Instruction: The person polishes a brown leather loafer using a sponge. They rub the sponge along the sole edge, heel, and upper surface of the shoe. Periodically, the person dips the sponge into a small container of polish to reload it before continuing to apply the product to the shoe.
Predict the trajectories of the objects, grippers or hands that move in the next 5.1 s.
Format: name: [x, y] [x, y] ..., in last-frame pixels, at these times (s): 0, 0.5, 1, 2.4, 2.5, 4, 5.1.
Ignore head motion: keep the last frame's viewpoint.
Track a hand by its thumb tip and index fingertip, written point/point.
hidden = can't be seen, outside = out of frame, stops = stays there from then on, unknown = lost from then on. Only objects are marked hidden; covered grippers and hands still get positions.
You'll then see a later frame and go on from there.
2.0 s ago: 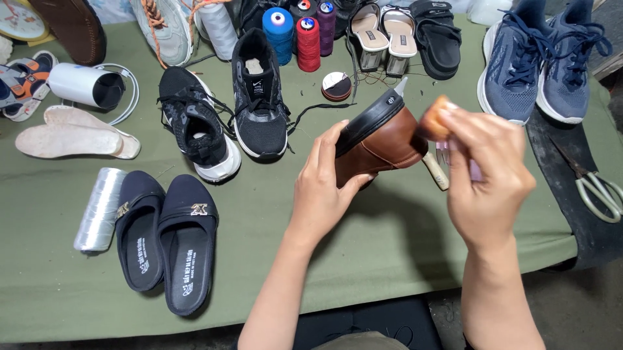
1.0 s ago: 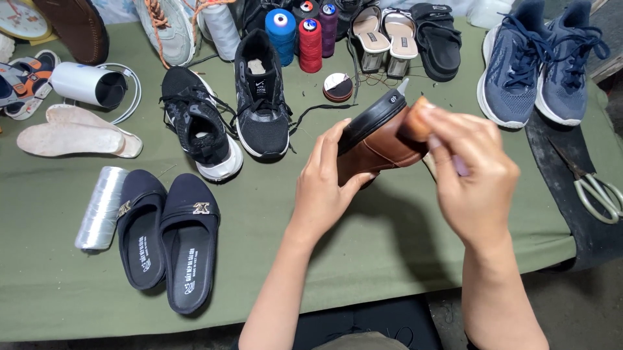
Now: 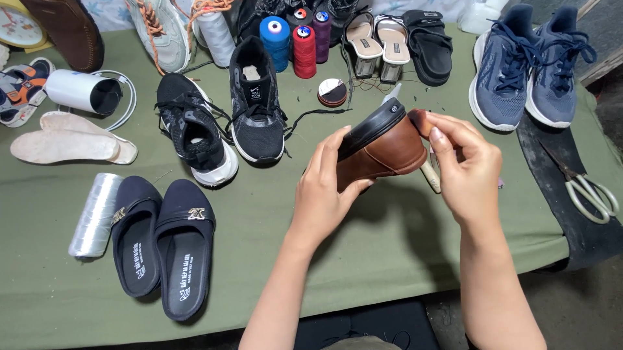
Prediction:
brown leather loafer: [376, 148] [371, 150] [375, 136] [358, 147] [358, 147] [283, 256] [346, 202]
orange polish-stained sponge: [422, 122] [415, 119] [389, 141] [399, 139] [396, 152] [317, 263] [352, 244]
left hand: [368, 182]/[347, 126] [373, 177]/[353, 122] [363, 174]/[351, 119] [355, 182]/[333, 126] [355, 182]/[333, 127] [272, 290]/[248, 269] [314, 258]/[289, 226]
right hand: [434, 128]/[423, 117] [416, 137]/[404, 120] [388, 162]/[368, 159] [386, 167]/[383, 154] [386, 175]/[377, 170] [334, 254]/[308, 244] [365, 230]/[343, 222]

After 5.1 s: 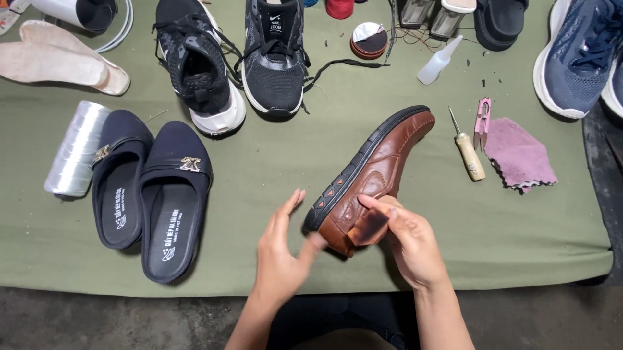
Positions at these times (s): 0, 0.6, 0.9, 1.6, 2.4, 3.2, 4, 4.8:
brown leather loafer: [370, 175] [383, 149] [378, 143] [385, 145] stops
orange polish-stained sponge: [370, 226] [379, 211] [429, 181] [378, 186] [370, 207] [373, 180] [379, 175] [366, 203]
left hand: [323, 235]/[297, 193] [346, 213]/[320, 166] [344, 213]/[314, 164] [345, 205]/[322, 161] [349, 208]/[326, 163] [352, 205]/[330, 165] [350, 205]/[326, 163] [349, 204]/[324, 162]
right hand: [390, 211]/[362, 198] [397, 194]/[375, 186] [460, 178]/[444, 169] [374, 199]/[369, 190] [366, 218]/[355, 208] [370, 191]/[361, 178] [379, 187]/[370, 174] [369, 222]/[361, 205]

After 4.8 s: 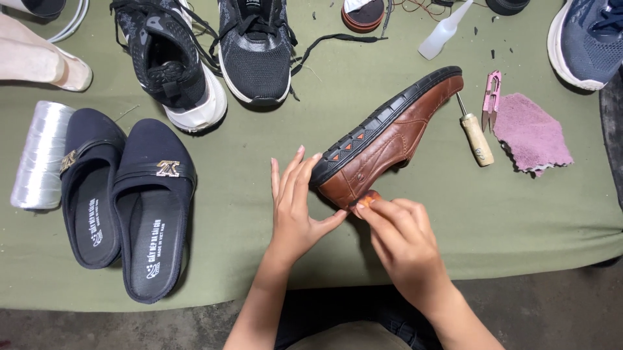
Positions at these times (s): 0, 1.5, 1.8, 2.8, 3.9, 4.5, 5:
orange polish-stained sponge: [366, 203] [343, 187] [336, 192] [363, 167] [395, 169] [424, 169] [405, 169]
right hand: [370, 224]/[360, 207] [342, 207]/[333, 196] [332, 211]/[325, 202] [361, 182]/[355, 172] [395, 173]/[392, 166] [425, 175]/[429, 161] [393, 180]/[402, 160]

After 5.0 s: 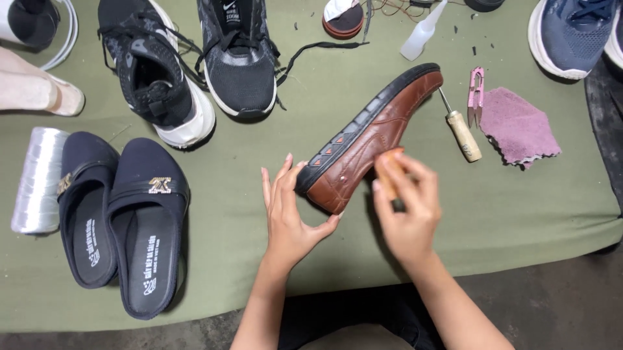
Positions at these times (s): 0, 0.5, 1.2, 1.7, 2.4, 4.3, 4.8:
brown leather loafer: [368, 138] [355, 152] [357, 157] [359, 161] [344, 149] [317, 177] [317, 177]
orange polish-stained sponge: [389, 171] [412, 185] [364, 183] [402, 147] [457, 148] [421, 185] [421, 185]
left hand: [341, 214]/[304, 165] [327, 213]/[291, 166] [323, 216]/[291, 180] [328, 221]/[295, 179] [317, 215]/[277, 169] [335, 198]/[311, 198] [336, 197]/[312, 198]
right hand: [378, 182]/[385, 162] [415, 197]/[416, 178] [364, 205]/[359, 191] [403, 161]/[399, 158] [459, 158]/[466, 141] [531, 216]/[544, 225] unknown

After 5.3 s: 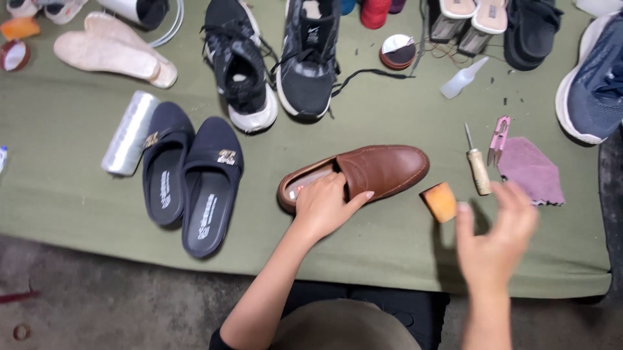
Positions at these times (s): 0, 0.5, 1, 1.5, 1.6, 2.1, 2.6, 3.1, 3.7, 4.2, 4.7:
brown leather loafer: [354, 177] [355, 174] [375, 157] [372, 156] [373, 154] [378, 164] [376, 169] [371, 178] stops
orange polish-stained sponge: [439, 201] [433, 201] [437, 179] [404, 158] [404, 164] [405, 181] [401, 185] [407, 179] stops
left hand: [369, 194]/[343, 189] [363, 184]/[351, 185] [379, 166]/[364, 172] [379, 153]/[373, 154] [379, 154]/[373, 155] [381, 178]/[378, 181] [371, 179]/[357, 193] [362, 195]/[369, 182] stops
right hand: [468, 209]/[493, 188] [424, 209]/[439, 183] [441, 180]/[461, 160] [395, 167]/[410, 144] [396, 170]/[411, 146] [395, 182]/[410, 168] [397, 188]/[397, 181] [398, 179]/[403, 175] [394, 176]/[408, 170] [393, 180]/[409, 169] [399, 179]/[413, 167]

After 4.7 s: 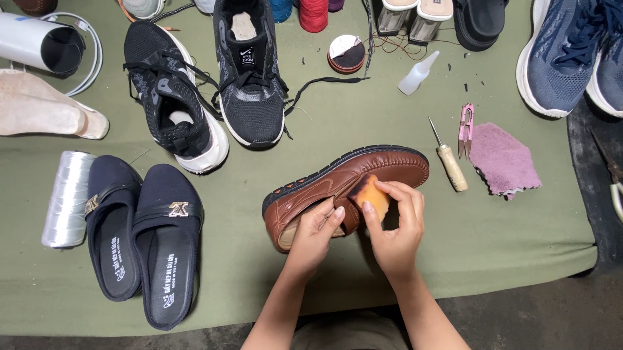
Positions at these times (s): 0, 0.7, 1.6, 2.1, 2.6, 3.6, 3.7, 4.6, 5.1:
orange polish-stained sponge: [371, 197] [372, 201] [403, 166] [404, 164] [402, 163] [403, 191] [390, 195] [381, 195] [381, 194]
right hand: [366, 201]/[378, 186] [359, 203]/[377, 188] [393, 179]/[397, 151] [390, 179]/[392, 152] [389, 177]/[394, 156] [395, 195]/[400, 182] [382, 197]/[388, 187] [373, 197]/[375, 189] [371, 198]/[375, 188]

